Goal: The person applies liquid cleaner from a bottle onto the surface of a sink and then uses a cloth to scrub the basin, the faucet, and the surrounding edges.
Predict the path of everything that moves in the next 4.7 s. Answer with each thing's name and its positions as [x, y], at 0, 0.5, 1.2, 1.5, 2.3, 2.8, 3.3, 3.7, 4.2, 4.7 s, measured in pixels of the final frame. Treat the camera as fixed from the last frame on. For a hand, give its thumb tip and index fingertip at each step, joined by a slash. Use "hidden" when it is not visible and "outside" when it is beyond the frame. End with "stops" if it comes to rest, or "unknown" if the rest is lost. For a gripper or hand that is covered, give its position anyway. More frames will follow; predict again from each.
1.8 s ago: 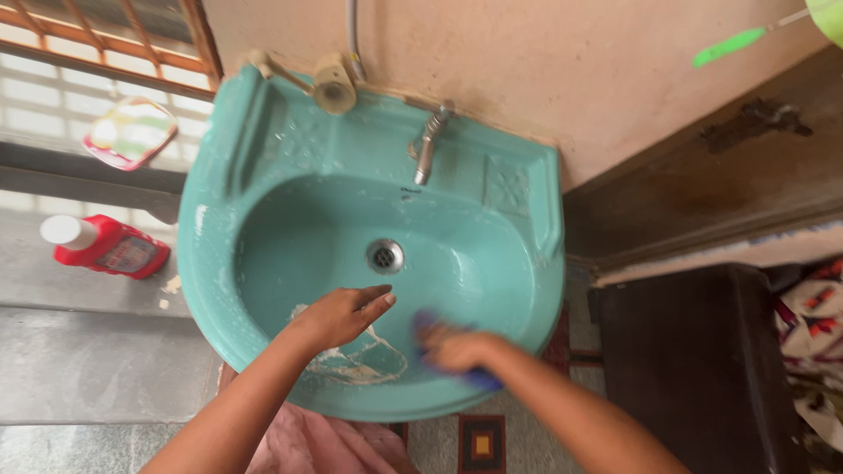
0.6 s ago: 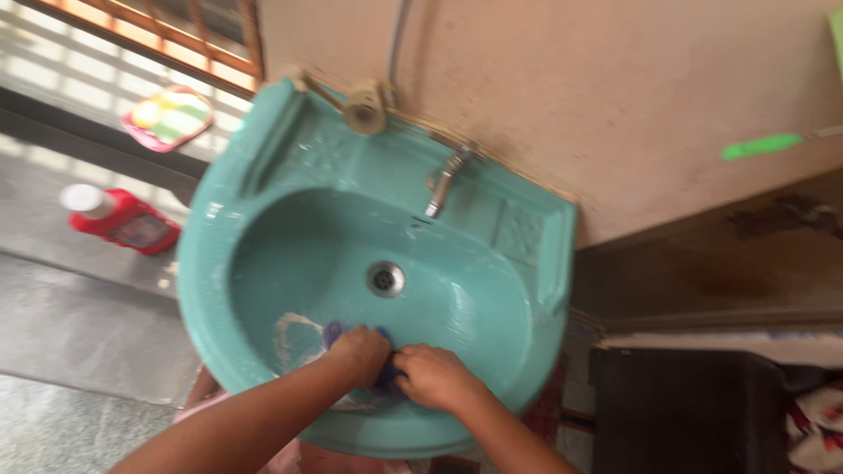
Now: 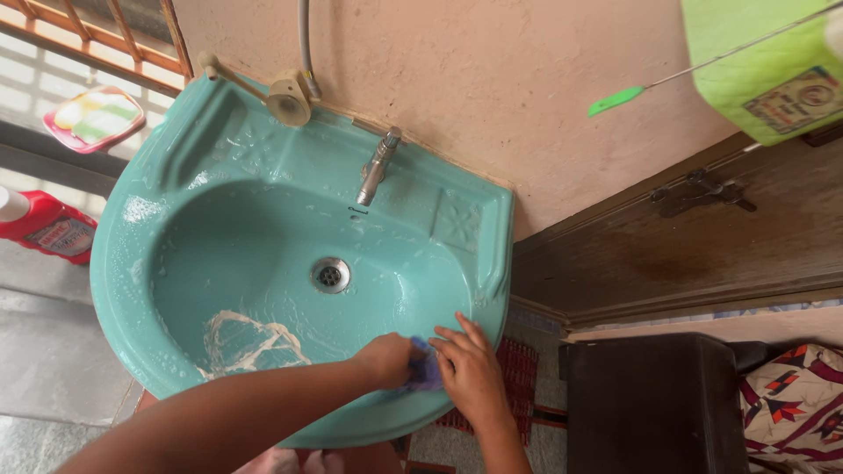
blue-purple scrubbing cloth: [421, 365] [401, 372] [408, 386] [432, 381] [455, 345] [402, 346] [213, 288] [248, 356] [333, 363] [247, 334]
left hand: [408, 376]/[420, 365] [402, 364]/[422, 354] [406, 375]/[412, 375] [422, 371]/[427, 372] [431, 354]/[437, 341] [394, 335]/[393, 336] [232, 290]/[236, 282] [227, 344]/[239, 334] [316, 353]/[323, 342] [233, 341]/[254, 323]
right hand: [440, 353]/[432, 345] [441, 370]/[434, 369] [446, 395]/[433, 376] [458, 395]/[445, 372] [451, 377]/[442, 352] [411, 343]/[418, 342] [298, 328]/[281, 301] [262, 315]/[248, 292] [324, 311]/[320, 290] [266, 353]/[264, 315]

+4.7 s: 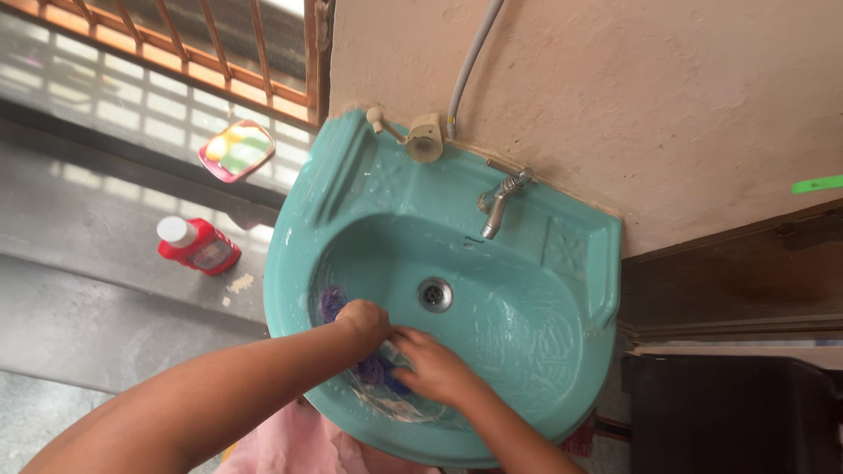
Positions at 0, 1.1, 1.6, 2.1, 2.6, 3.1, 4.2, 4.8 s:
blue-purple scrubbing cloth: [365, 349] [497, 258] [461, 281] [489, 303] [383, 306] [473, 352] [436, 304] [443, 309]
left hand: [354, 355]/[369, 338] [453, 289]/[468, 274] [436, 300]/[447, 274] [430, 308]/[431, 292] [378, 303]/[373, 275] [424, 342]/[434, 331] [406, 314]/[406, 306] [411, 310]/[409, 307]
right hand: [395, 373]/[389, 336] [493, 283]/[482, 263] [445, 293]/[454, 271] [494, 297]/[495, 296] [378, 307]/[383, 280] [473, 374]/[475, 371] [431, 310]/[418, 290] [434, 309]/[426, 292]

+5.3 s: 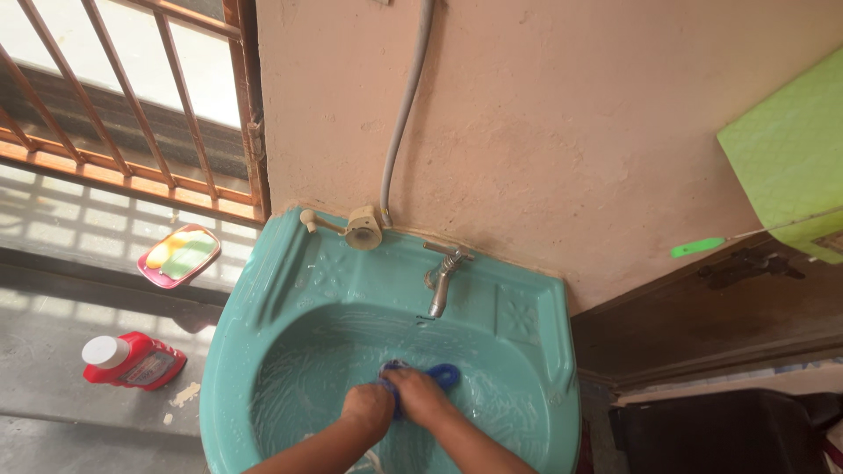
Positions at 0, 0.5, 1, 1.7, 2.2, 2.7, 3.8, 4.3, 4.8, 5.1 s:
blue-purple scrubbing cloth: [411, 383] [404, 412] outside outside [214, 390] [235, 337] [410, 237] [322, 246] [374, 259] [375, 274]
beige plastic valve with grey hose: [364, 229] [364, 229] [364, 229] [364, 229] [364, 229] [364, 229] [444, 233] [342, 228] [380, 236] [404, 239]
left hand: [379, 408]/[379, 405] [369, 422]/[368, 415] outside [424, 459]/[431, 424] [265, 418]/[283, 382] [189, 387]/[194, 339] [385, 251]/[387, 226] [296, 288]/[307, 265] [343, 298]/[349, 263] [300, 318]/[314, 275]
right hand: [397, 386]/[382, 372] [406, 416]/[382, 405] outside outside [213, 460]/[216, 432] [216, 383]/[216, 352] [394, 258]/[407, 234] [302, 289]/[308, 269] [356, 283]/[362, 257] [365, 277]/[381, 252]

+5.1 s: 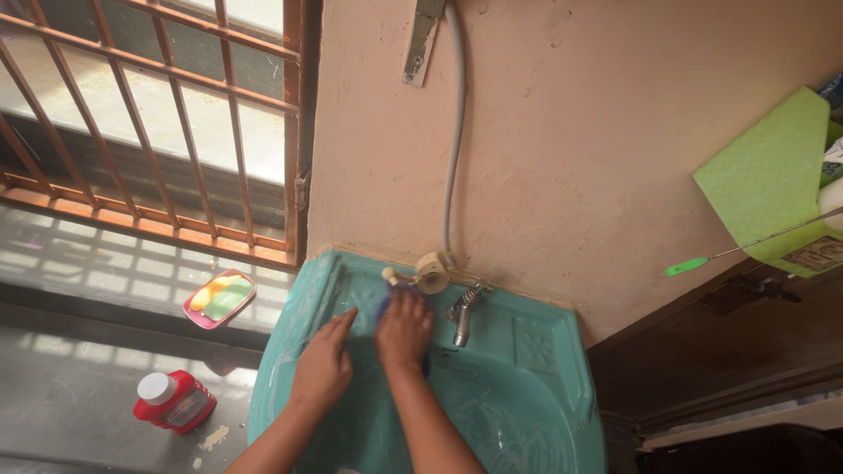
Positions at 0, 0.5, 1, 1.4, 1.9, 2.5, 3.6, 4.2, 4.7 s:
blue-purple scrubbing cloth: [402, 309] [358, 311] [498, 345] [460, 347] [452, 408] [474, 337] [565, 356] [579, 368] outside
beige plastic valve with grey hose: [431, 274] [399, 267] stops
left hand: [338, 349]/[351, 308] [361, 356]/[367, 323] [434, 368]/[440, 339] [432, 318]/[424, 298] [414, 340]/[410, 326] [438, 319]/[451, 294] [500, 376]/[509, 365] [572, 414]/[578, 402] outside
right hand: [393, 312]/[407, 288] [343, 349]/[347, 317] [490, 365]/[491, 331] [462, 374]/[449, 345] [464, 426]/[446, 405] [476, 326]/[467, 299] [567, 367]/[571, 343] [587, 379]/[587, 359] outside

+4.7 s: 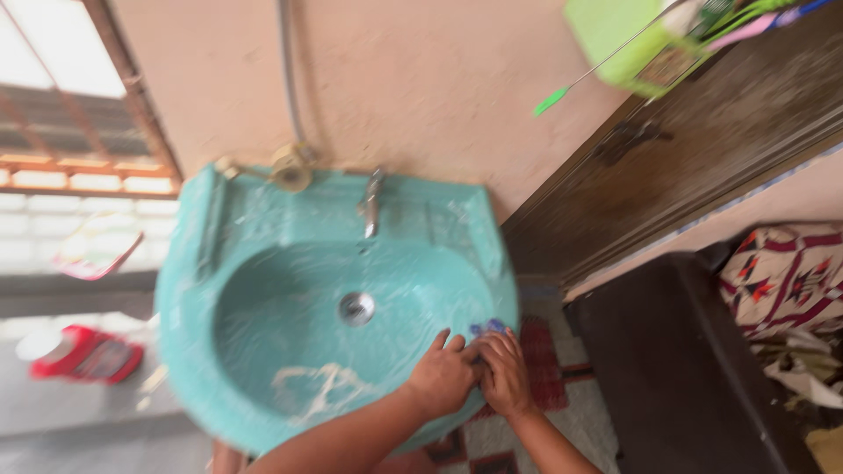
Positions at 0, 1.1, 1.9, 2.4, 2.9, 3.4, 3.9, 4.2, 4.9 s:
blue-purple scrubbing cloth: [487, 334] [226, 365] [413, 405] [340, 407] [352, 387] [324, 365] [357, 318] [448, 329] [276, 261]
left hand: [462, 382]/[471, 376] [192, 437]/[205, 425] [348, 422]/[368, 416] [321, 385]/[323, 370] [330, 392]/[331, 384] [335, 380]/[331, 374] [342, 337]/[343, 337] [427, 358]/[429, 357] [280, 304]/[275, 300]
right hand: [478, 361]/[473, 344] [215, 426]/[217, 374] [385, 409]/[374, 399] [312, 407]/[315, 415] [344, 402]/[330, 388] [355, 387]/[340, 385] [373, 348]/[370, 345] [441, 362]/[440, 352] [304, 291]/[290, 279]

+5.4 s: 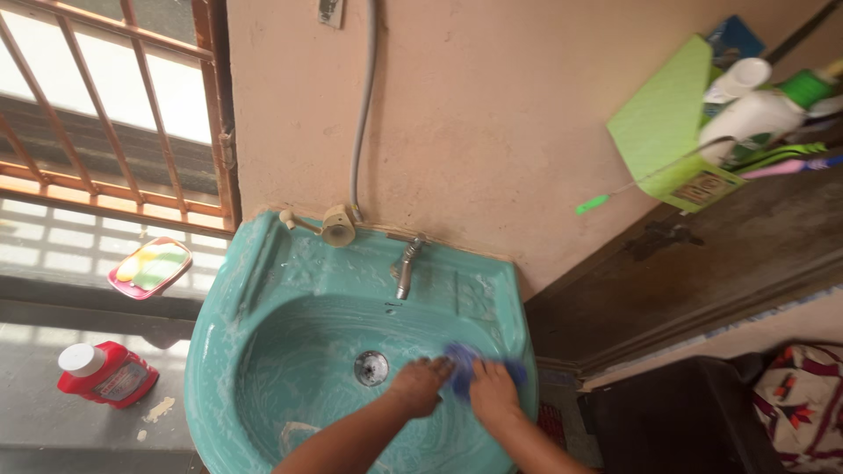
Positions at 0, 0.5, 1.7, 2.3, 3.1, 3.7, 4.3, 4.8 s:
blue-purple scrubbing cloth: [477, 369] [281, 441] [438, 276] [376, 333] [468, 137] [583, 205] [311, 110] [520, 172]
beige plastic valve with grey hose: [339, 226] [339, 226] [339, 226] [339, 226] [339, 226] [339, 226] [170, 254] [267, 259]
left hand: [437, 403]/[451, 369] [293, 436]/[282, 425] [397, 287]/[394, 260] [396, 256]/[396, 261] [401, 247]/[410, 226] [409, 217]/[413, 202] [317, 193]/[236, 157] [359, 212]/[293, 174]
right hand: [477, 391]/[479, 383] [280, 461]/[281, 458] [438, 295]/[439, 278] [379, 314]/[374, 305] [458, 159]/[474, 117] [567, 205]/[605, 199] [291, 132]/[279, 81] [496, 190]/[499, 172]

